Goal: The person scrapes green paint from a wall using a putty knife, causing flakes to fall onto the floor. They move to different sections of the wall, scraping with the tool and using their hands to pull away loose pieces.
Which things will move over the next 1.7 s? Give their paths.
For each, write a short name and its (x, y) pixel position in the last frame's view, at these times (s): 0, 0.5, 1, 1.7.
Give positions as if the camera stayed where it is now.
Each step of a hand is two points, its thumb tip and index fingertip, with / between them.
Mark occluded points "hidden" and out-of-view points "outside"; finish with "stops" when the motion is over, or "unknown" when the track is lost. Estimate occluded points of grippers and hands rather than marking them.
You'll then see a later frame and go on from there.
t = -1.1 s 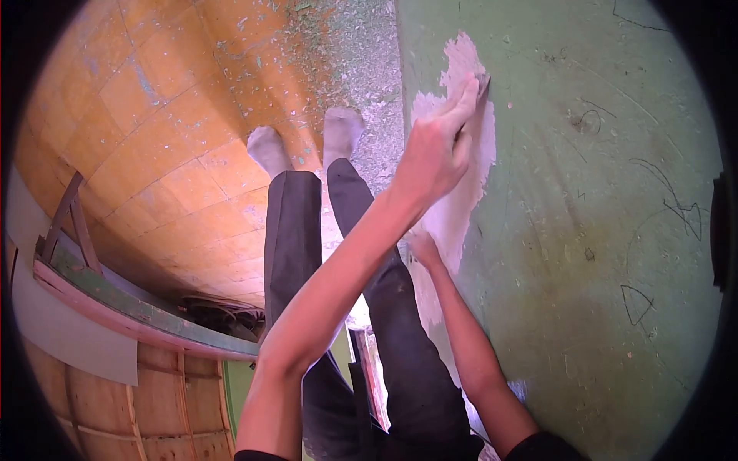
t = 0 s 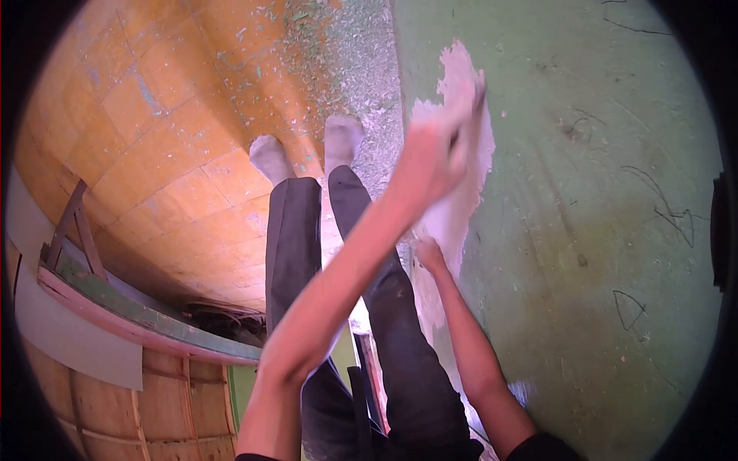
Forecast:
putty knife: (459, 129) (457, 128) (455, 92) (486, 134)
left hand: (449, 142)/(469, 90) (450, 120)/(467, 86) (463, 110)/(475, 60) (479, 126)/(506, 65)

